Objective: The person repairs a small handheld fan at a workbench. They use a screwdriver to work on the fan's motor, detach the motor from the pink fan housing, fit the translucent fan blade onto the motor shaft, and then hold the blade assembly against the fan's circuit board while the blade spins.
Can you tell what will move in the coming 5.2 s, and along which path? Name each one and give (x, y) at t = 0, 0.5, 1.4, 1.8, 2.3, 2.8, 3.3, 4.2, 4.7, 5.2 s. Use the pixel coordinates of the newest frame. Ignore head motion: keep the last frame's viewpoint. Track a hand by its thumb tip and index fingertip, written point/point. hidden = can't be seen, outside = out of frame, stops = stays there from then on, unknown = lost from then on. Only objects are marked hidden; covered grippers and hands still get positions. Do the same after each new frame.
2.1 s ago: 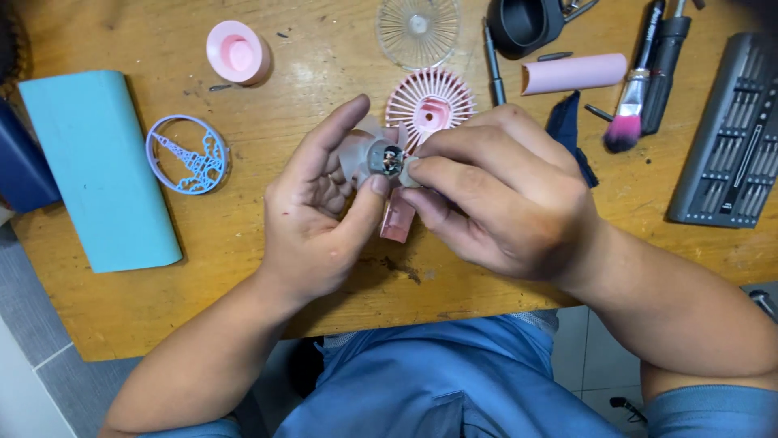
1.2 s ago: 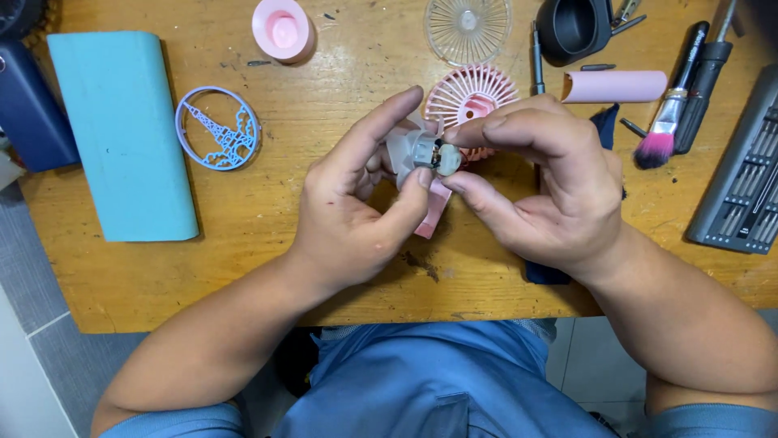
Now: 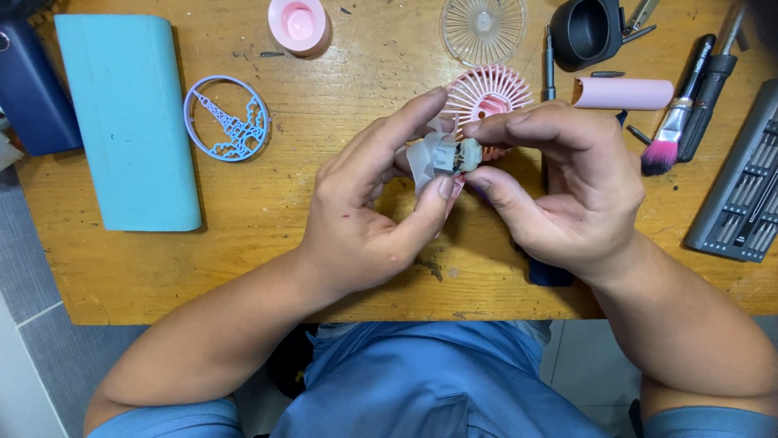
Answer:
translucent fan blade with motor: (434, 157) (460, 155) (466, 165) (466, 164) (465, 165) (465, 170) (462, 173) (458, 172) (461, 175) (489, 168)
small whitish motor end cap: (470, 155) (514, 128) (501, 146) (495, 148) (494, 152) (493, 160) (490, 165) (486, 165) (488, 171) hidden
left hand: (449, 186)/(436, 96) (467, 218)/(441, 93) (485, 227)/(447, 106) (484, 223)/(445, 106) (471, 219)/(453, 111) (465, 225)/(457, 113) (461, 224)/(458, 115) (460, 220)/(458, 115) (462, 222)/(457, 111) (483, 214)/(497, 112)
right hand: (476, 178)/(527, 125) (536, 143)/(559, 81) (519, 162)/(542, 101) (509, 170)/(538, 103) (505, 176)/(545, 112) (502, 188)/(534, 122) (498, 191)/(534, 123) (484, 187)/(516, 119) (471, 199)/(491, 162) (504, 195)/(517, 166)

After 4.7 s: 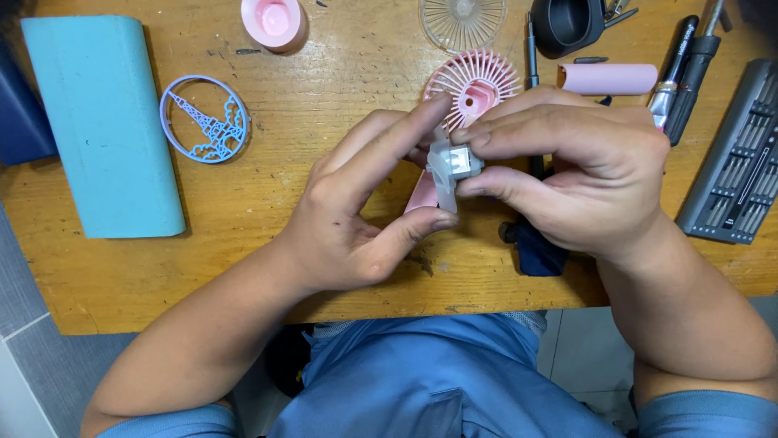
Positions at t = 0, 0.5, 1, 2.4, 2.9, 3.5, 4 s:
translucent fan blade with motor: (449, 167) (476, 159) (481, 110) (468, 118) (487, 109) (514, 126) (506, 124)
pink fan housing: (470, 100) (470, 100) (470, 100) (492, 66) (492, 62) (499, 60) (496, 54)
left hand: (451, 214)/(441, 101) (473, 206)/(481, 101) (471, 185)/(415, 26) (437, 150)/(439, 125) (432, 148)/(448, 120) (420, 143)/(447, 103) (447, 155)/(455, 117)
right hand: (459, 192)/(478, 152) (493, 186)/(504, 156) (498, 142)/(514, 101) (492, 146)/(505, 96) (519, 126)/(527, 73) (555, 125)/(546, 82) (552, 123)/(555, 92)

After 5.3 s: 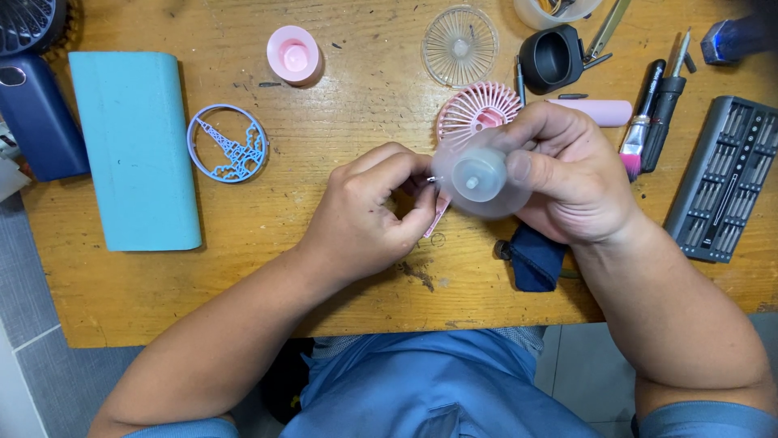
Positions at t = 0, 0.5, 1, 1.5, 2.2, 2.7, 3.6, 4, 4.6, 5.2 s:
translucent fan blade with motor: (478, 175) (512, 223) (521, 244) (477, 190) (448, 179) (448, 185) (450, 179) (457, 176) (456, 185) (472, 163)
left hand: (429, 196)/(432, 178) (415, 192)/(440, 177) (414, 201)/(444, 183) (418, 197)/(438, 179) (434, 202)/(434, 131) (430, 204)/(438, 142) (436, 205)/(430, 142) (434, 205)/(435, 134) (429, 197)/(435, 142) (427, 198)/(433, 147)
right hand: (516, 169)/(509, 146) (537, 201)/(524, 186) (546, 222)/(531, 212) (513, 185)/(495, 144) (475, 193)/(489, 160) (473, 205)/(481, 182) (472, 196)/(477, 165) (482, 191)/(492, 162) (479, 200)/(490, 175) (503, 180)/(515, 148)

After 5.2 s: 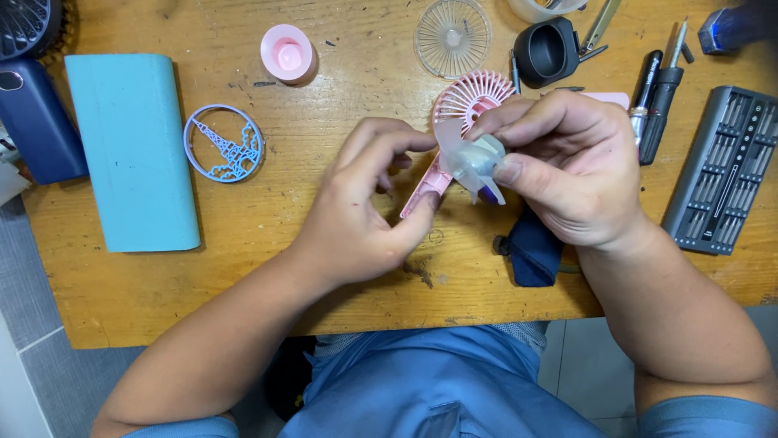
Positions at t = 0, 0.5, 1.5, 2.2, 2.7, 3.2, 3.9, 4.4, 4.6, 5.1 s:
translucent fan blade with motor: (470, 161) (468, 172) (530, 226) (503, 188) (504, 200) (501, 175) (501, 139) (492, 156) (501, 165) (487, 135)
small circuit board with purple battery: (487, 193) (439, 192) (468, 211) (468, 211) (462, 200) (456, 189) (435, 180) (430, 160) (430, 171) (430, 168)
left hand: (426, 197)/(431, 145) (432, 204)/(432, 188) (430, 200)/(447, 186) (431, 194)/(444, 183) (429, 199)/(446, 184) (449, 229)/(458, 158) (445, 201)/(450, 166) (439, 184)/(436, 143) (439, 197)/(442, 154) (438, 198)/(446, 148)
right hand: (502, 178)/(514, 145) (498, 186)/(505, 155) (555, 212)/(542, 194) (530, 179)/(517, 156) (534, 188)/(513, 158) (535, 177)/(524, 129) (539, 149)/(532, 100) (527, 157)/(512, 96) (542, 171)/(508, 91) (527, 147)/(529, 95)

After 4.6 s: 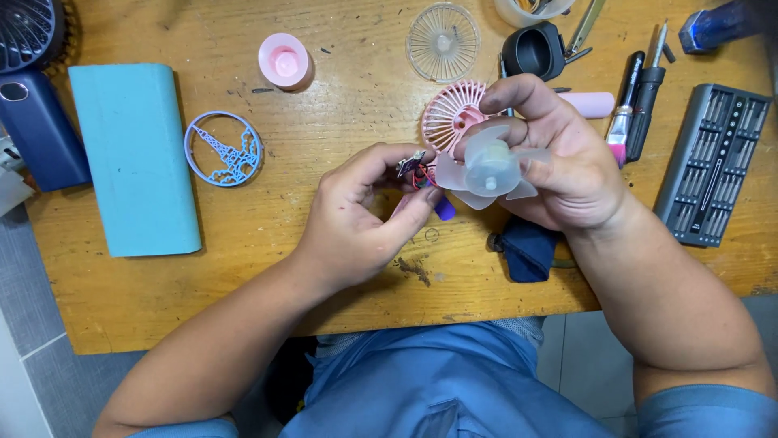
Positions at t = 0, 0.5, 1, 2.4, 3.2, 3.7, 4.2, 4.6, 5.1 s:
translucent fan blade with motor: (490, 168) (475, 139) (459, 174) (446, 158) (453, 189) (450, 202) (450, 197) (453, 154) (474, 148)
small circuit board with purple battery: (421, 174) (421, 172) (432, 190) (439, 216) (431, 238) (429, 251) (429, 251) (439, 208) (445, 190)
left hand: (431, 200)/(433, 159) (431, 201)/(438, 153) (431, 210)/(432, 159) (434, 225)/(435, 150) (431, 228)/(448, 166) (434, 235)/(455, 172) (433, 238)/(448, 170) (437, 222)/(438, 133) (443, 228)/(421, 120)
right hand: (528, 171)/(494, 97) (514, 150)/(513, 101) (479, 196)/(497, 167) (481, 178)/(480, 151) (457, 221)/(456, 156) (453, 227)/(454, 176) (450, 224)/(455, 168) (471, 180)/(483, 155) (499, 171)/(532, 129)

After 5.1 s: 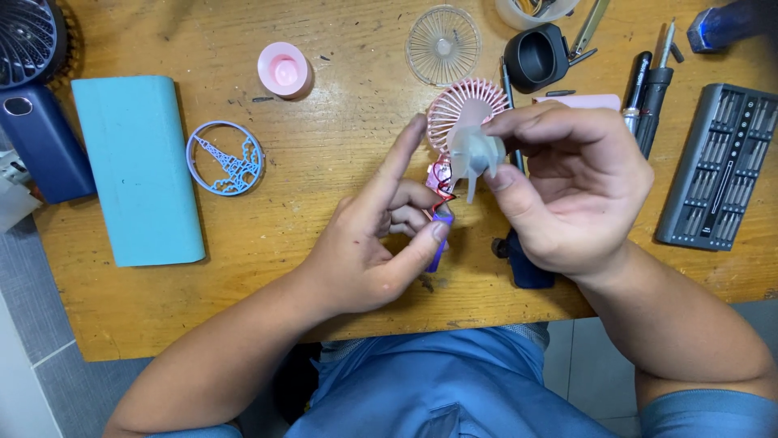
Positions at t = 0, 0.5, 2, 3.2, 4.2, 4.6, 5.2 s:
translucent fan blade with motor: (473, 150) (501, 145) (474, 167) (475, 168) (486, 162) (486, 182) (516, 277)
small circuit board with purple battery: (442, 195) (430, 166) (422, 181) (417, 175) (428, 182) (425, 182) (445, 223)
left hand: (442, 232)/(418, 121) (433, 210)/(418, 125) (413, 187)/(421, 167) (410, 179)/(414, 156) (417, 188)/(422, 170) (419, 192)/(427, 170) (433, 232)/(443, 215)
right hand: (499, 173)/(534, 130) (527, 164)/(586, 102) (506, 182)/(539, 122) (514, 165)/(496, 111) (522, 169)/(506, 100) (517, 175)/(489, 97) (538, 252)/(494, 182)

